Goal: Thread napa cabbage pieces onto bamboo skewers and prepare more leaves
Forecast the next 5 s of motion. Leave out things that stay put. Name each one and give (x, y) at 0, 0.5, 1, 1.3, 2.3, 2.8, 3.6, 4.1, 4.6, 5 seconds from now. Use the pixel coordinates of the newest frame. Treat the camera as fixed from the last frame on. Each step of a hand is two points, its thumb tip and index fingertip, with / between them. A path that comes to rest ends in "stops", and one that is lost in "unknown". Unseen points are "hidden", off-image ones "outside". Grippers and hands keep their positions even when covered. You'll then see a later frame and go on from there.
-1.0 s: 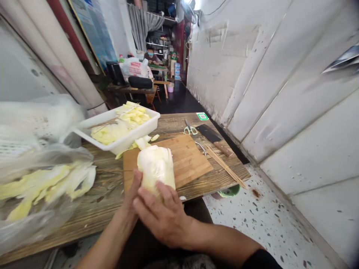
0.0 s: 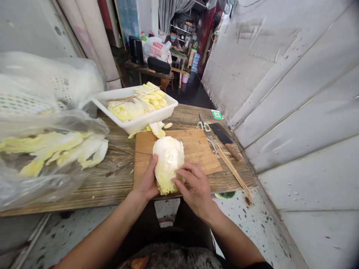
napa cabbage head: (168, 164) (169, 164) (165, 167) (158, 169) (155, 169) (163, 171) (164, 171) (164, 171) (166, 171) (167, 173)
left hand: (160, 153)/(176, 155) (163, 156)/(176, 157) (156, 155)/(168, 154) (148, 153)/(162, 152) (150, 152)/(167, 156) (155, 155)/(174, 161) (157, 157)/(169, 156) (158, 156)/(170, 156) (162, 157)/(175, 158) (162, 158)/(177, 162)
right hand: (176, 178)/(174, 172) (178, 176)/(174, 176) (193, 168)/(187, 156) (179, 176)/(176, 171) (178, 170)/(178, 165) (183, 164)/(183, 168) (179, 173)/(174, 167) (173, 179)/(173, 174) (177, 181)/(174, 174) (178, 180)/(170, 172)

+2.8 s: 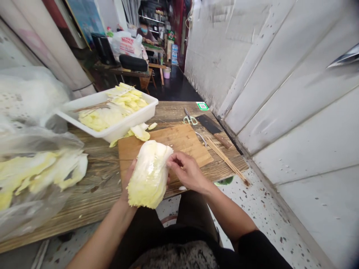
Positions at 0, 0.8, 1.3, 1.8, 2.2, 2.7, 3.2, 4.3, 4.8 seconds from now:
napa cabbage head: (150, 174) (150, 174) (150, 174) (153, 174) (154, 175) (156, 173) (146, 181) (172, 153) (171, 153)
left hand: (139, 159)/(162, 161) (142, 161)/(156, 157) (142, 160)/(156, 158) (147, 161)/(162, 158) (148, 161)/(166, 162) (145, 159)/(162, 159) (151, 161)/(166, 183) (165, 146)/(169, 144) unknown
right hand: (168, 163)/(169, 166) (164, 173)/(158, 168) (159, 181)/(158, 176) (163, 181)/(159, 175) (164, 180)/(154, 174) (167, 183)/(158, 179) (161, 192)/(152, 145) (171, 160)/(183, 139) (183, 143)/(177, 138)

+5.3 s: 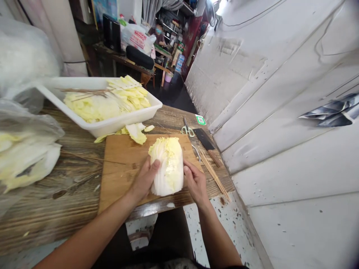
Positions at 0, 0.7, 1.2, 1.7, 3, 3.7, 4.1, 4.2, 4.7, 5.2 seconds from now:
napa cabbage head: (167, 166) (162, 170) (152, 174) (143, 174) (158, 173) (167, 170) (171, 170) (171, 170) (169, 165) (170, 166)
cleaver with wooden handle: (206, 143) (206, 143) (206, 143) (206, 143) (206, 143) (206, 143) (206, 143) (206, 143) (206, 143) (216, 134)
left hand: (159, 159)/(162, 153) (157, 156)/(160, 157) (154, 154)/(161, 155) (146, 161)/(158, 165) (148, 153)/(162, 157) (158, 157)/(169, 161) (166, 166)/(171, 160) (166, 168)/(171, 159) (162, 163)/(169, 158) (168, 168)/(167, 155)
right hand: (185, 167)/(180, 159) (189, 173)/(181, 171) (186, 176)/(184, 164) (182, 180)/(179, 175) (174, 189)/(181, 171) (191, 171)/(188, 174) (191, 169)/(186, 170) (194, 165)/(190, 164) (209, 157)/(211, 153) (216, 150)/(218, 147)

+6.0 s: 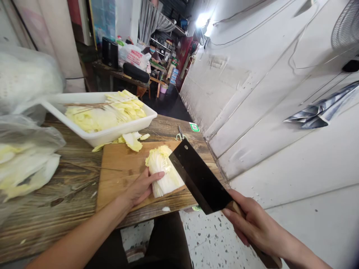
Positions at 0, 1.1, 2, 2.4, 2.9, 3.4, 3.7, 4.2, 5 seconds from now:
cleaver with wooden handle: (206, 185) (204, 187) (213, 154) (203, 149) stops
right hand: (222, 210)/(219, 206) (220, 214)/(222, 217) (220, 175)/(220, 164) (201, 161)/(205, 158) (197, 160)/(201, 157) (197, 159)/(200, 156) (203, 157)/(205, 155) (180, 169)/(178, 166) (178, 172)/(178, 177)

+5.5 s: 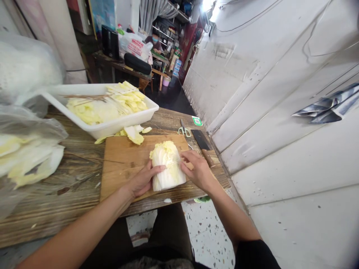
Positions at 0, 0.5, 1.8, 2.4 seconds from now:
left hand: (167, 165)/(166, 157) (168, 169)/(167, 158) (167, 168)/(167, 159) (168, 174)/(166, 161)
right hand: (181, 162)/(178, 158) (177, 166)/(179, 169) (180, 166)/(178, 165) (184, 154)/(182, 157)

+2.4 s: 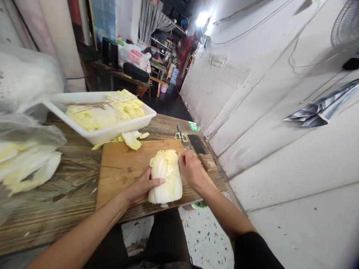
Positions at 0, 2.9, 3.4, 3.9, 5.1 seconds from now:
napa cabbage head: (165, 176) hidden hidden (160, 162) (142, 167)

